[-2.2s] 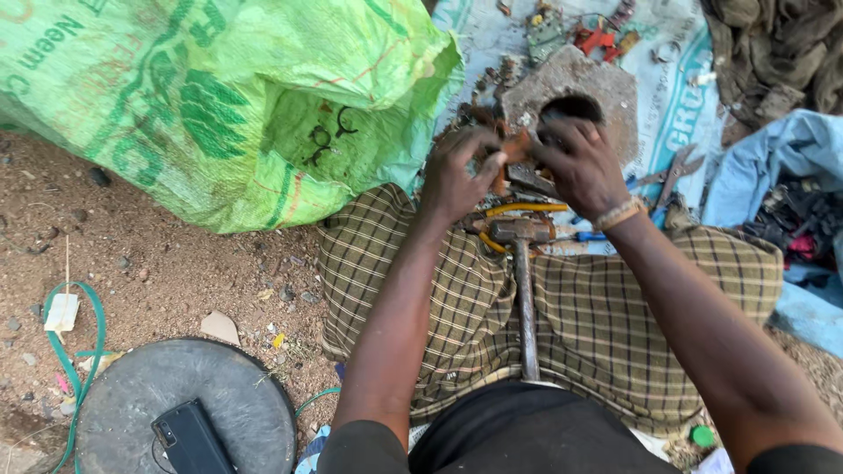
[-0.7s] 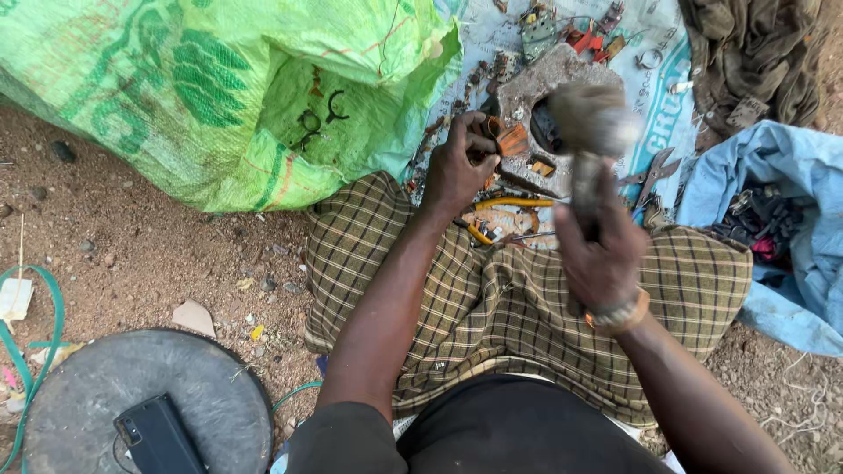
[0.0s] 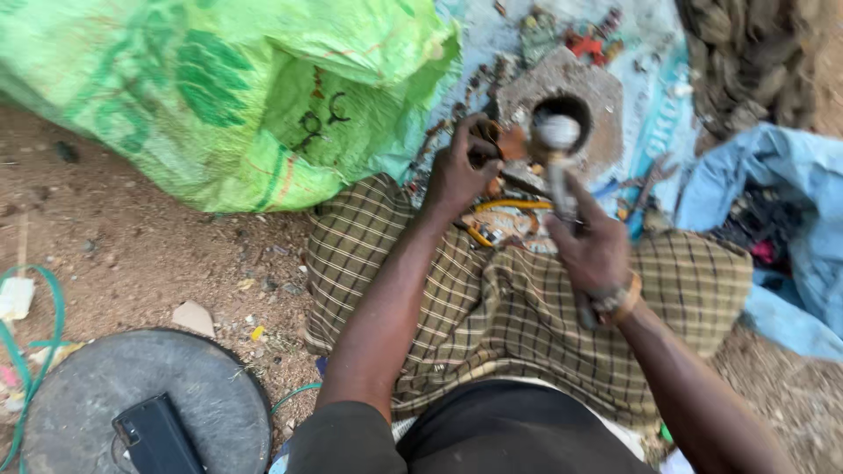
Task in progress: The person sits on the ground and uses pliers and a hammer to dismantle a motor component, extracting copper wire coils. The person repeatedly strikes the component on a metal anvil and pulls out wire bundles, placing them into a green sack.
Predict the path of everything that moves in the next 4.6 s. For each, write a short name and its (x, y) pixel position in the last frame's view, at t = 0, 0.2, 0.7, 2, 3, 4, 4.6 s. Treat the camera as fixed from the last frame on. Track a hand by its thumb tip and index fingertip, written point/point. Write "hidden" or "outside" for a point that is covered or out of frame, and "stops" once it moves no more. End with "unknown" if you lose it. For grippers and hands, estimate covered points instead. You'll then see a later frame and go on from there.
metal-handled hammer: (560, 187) (603, 163) (594, 220) (603, 217) stops
copper-wound motor component: (502, 142) (505, 145) (505, 145) (537, 194) (538, 202) (532, 214) (514, 238)
left hand: (500, 162)/(484, 111) (501, 164)/(485, 114) (506, 167)/(499, 129) (542, 196)/(535, 167) (535, 209)/(537, 191) (543, 226)/(545, 194) (524, 217)/(525, 194)
right hand: (553, 214)/(575, 164) (573, 207)/(609, 156) (591, 238)/(590, 205) (549, 200)/(552, 187) (556, 207)/(558, 180) (566, 214)/(573, 201) (708, 228)/(717, 213)

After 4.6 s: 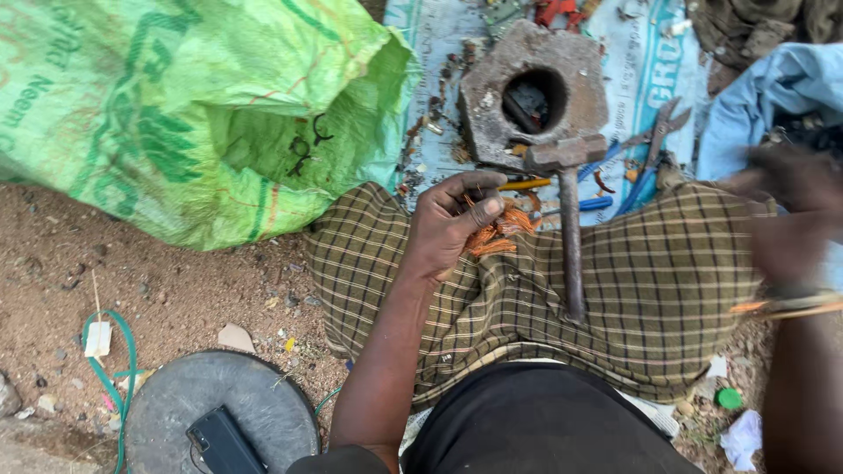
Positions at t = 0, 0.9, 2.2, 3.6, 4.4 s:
copper-wound motor component: (495, 229) (520, 222) (520, 206) (555, 216) (530, 215)
left hand: (501, 206)/(501, 182) (501, 200)/(500, 188) (490, 200)/(483, 188) (547, 187)/(542, 163) (508, 205)/(502, 195)
right hand: (731, 185)/(741, 166) (536, 226)/(531, 221) (518, 212)/(521, 195) (529, 213)/(532, 210) (532, 221)/(540, 198)

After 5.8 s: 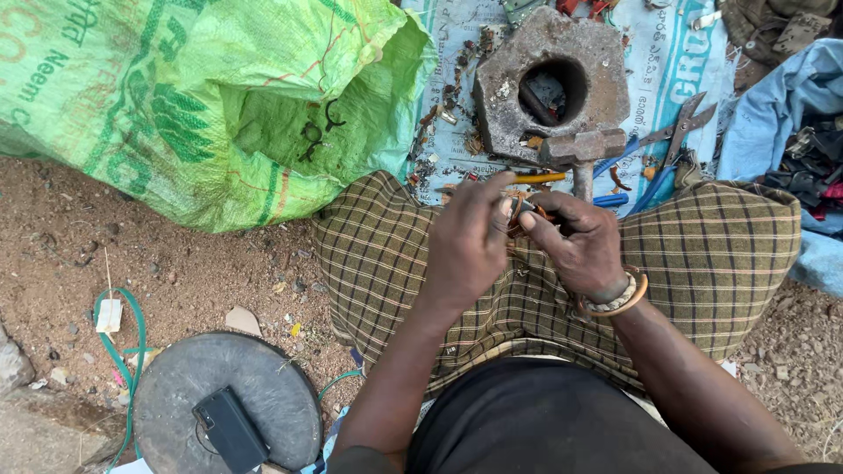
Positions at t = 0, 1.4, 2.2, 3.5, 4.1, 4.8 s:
copper-wound motor component: (524, 215) (516, 225) (523, 225) (528, 215) (526, 212) (517, 199)
left hand: (509, 201)/(509, 174) (507, 223)/(495, 192) (506, 223)/(514, 206) (502, 201)/(501, 195) (502, 195)/(497, 184) (518, 189)/(482, 135)
right hand: (527, 219)/(528, 206) (543, 231)/(539, 206) (549, 221)/(546, 200) (554, 227)/(560, 206) (516, 232)/(539, 194) (539, 188)/(513, 178)

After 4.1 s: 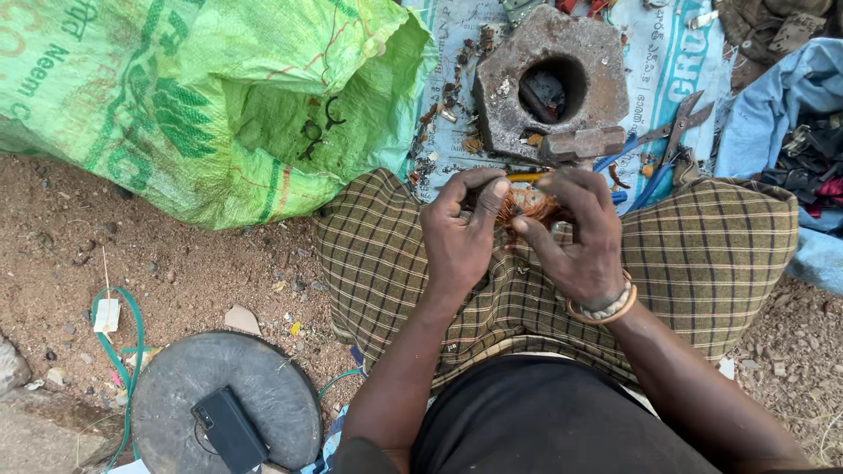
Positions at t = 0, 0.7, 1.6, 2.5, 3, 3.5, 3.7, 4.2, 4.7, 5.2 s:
copper-wound motor component: (527, 204) (517, 193) (480, 166) (527, 208) (528, 205) (516, 227) (530, 212) (535, 205) (499, 213) (508, 240)
left hand: (503, 187)/(498, 178) (519, 182)/(483, 129) (463, 180)/(475, 175) (503, 197)/(493, 164) (507, 192)/(504, 181) (524, 200)/(524, 191) (532, 197)/(523, 191) (515, 183)/(511, 178) (607, 178)/(599, 154) (520, 216)/(518, 194)
right hand: (517, 224)/(540, 186) (539, 182)/(513, 173) (772, 189)/(777, 189) (540, 222)/(525, 235) (554, 201)/(551, 184) (558, 205)/(564, 187) (548, 212)/(556, 191) (569, 194)/(582, 177) (563, 216)/(566, 191) (559, 201)/(557, 183)

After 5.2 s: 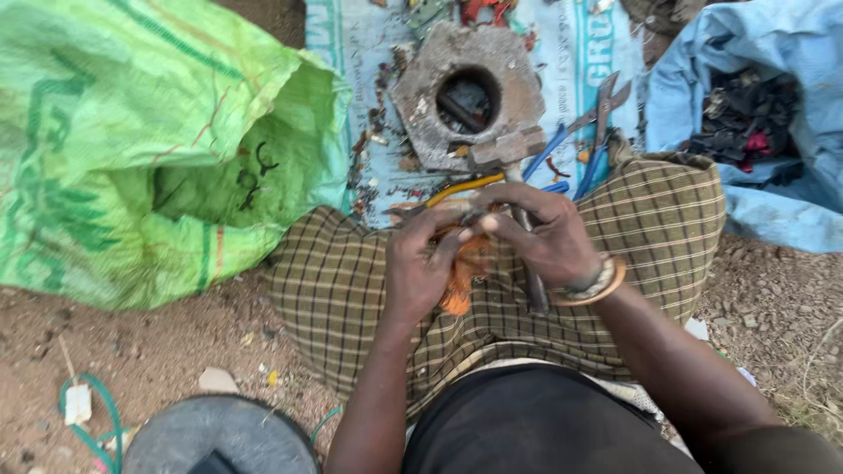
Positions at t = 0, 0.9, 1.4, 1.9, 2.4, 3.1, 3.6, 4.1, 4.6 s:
copper-wound motor component: (464, 257) (438, 249) (455, 260) (467, 256) (471, 259) (467, 256) (436, 259) (460, 228) (459, 215)
left hand: (470, 233)/(464, 210) (434, 219)/(438, 205) (450, 241)/(460, 228) (466, 254)/(465, 240) (462, 251)/(460, 240) (470, 249)/(460, 230) (426, 240)/(425, 230) (369, 214)/(367, 201) (453, 218)/(444, 198)
right hand: (508, 209)/(502, 192) (681, 138)/(687, 108) (497, 236)/(482, 215) (489, 230)/(495, 218) (484, 251)/(470, 230) (499, 211)/(476, 215) (711, 159)/(735, 122) (483, 236)/(475, 216) (494, 225)/(491, 203)

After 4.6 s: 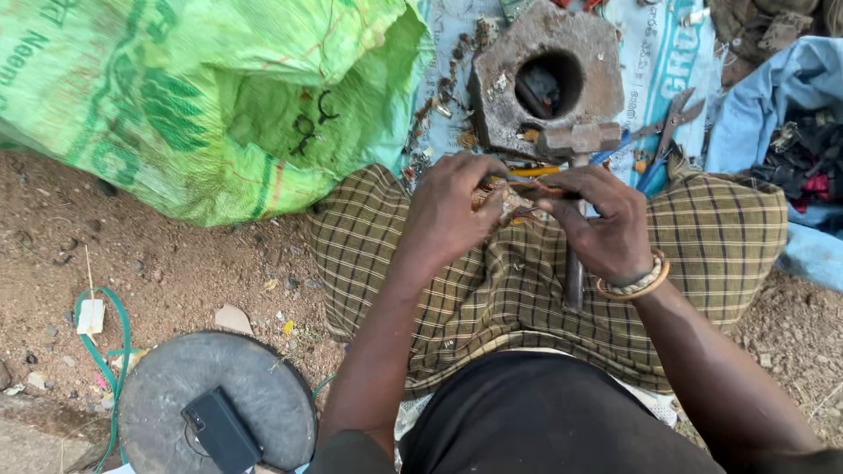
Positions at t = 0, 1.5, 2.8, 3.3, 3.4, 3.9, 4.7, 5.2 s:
metal-handled hammer: (578, 178) (580, 189) (591, 165) (579, 168) (586, 166) (598, 176) (566, 182) (576, 202)
copper-wound motor component: (514, 196) (514, 127) (534, 142) (534, 145) (535, 145) (540, 140) (536, 145) (543, 141)
left hand: (508, 198)/(502, 177) (515, 157)/(500, 105) (531, 174)/(525, 125) (531, 177)/(523, 128) (531, 175)/(524, 125) (527, 171)/(523, 125) (530, 175)/(525, 133) (525, 166)/(529, 131)
right hand: (548, 211)/(550, 188) (560, 208)/(573, 199) (585, 199)/(607, 159) (576, 199)/(598, 162) (582, 196)/(602, 160) (588, 207)/(608, 160) (567, 205)/(585, 158) (577, 223)/(583, 183)

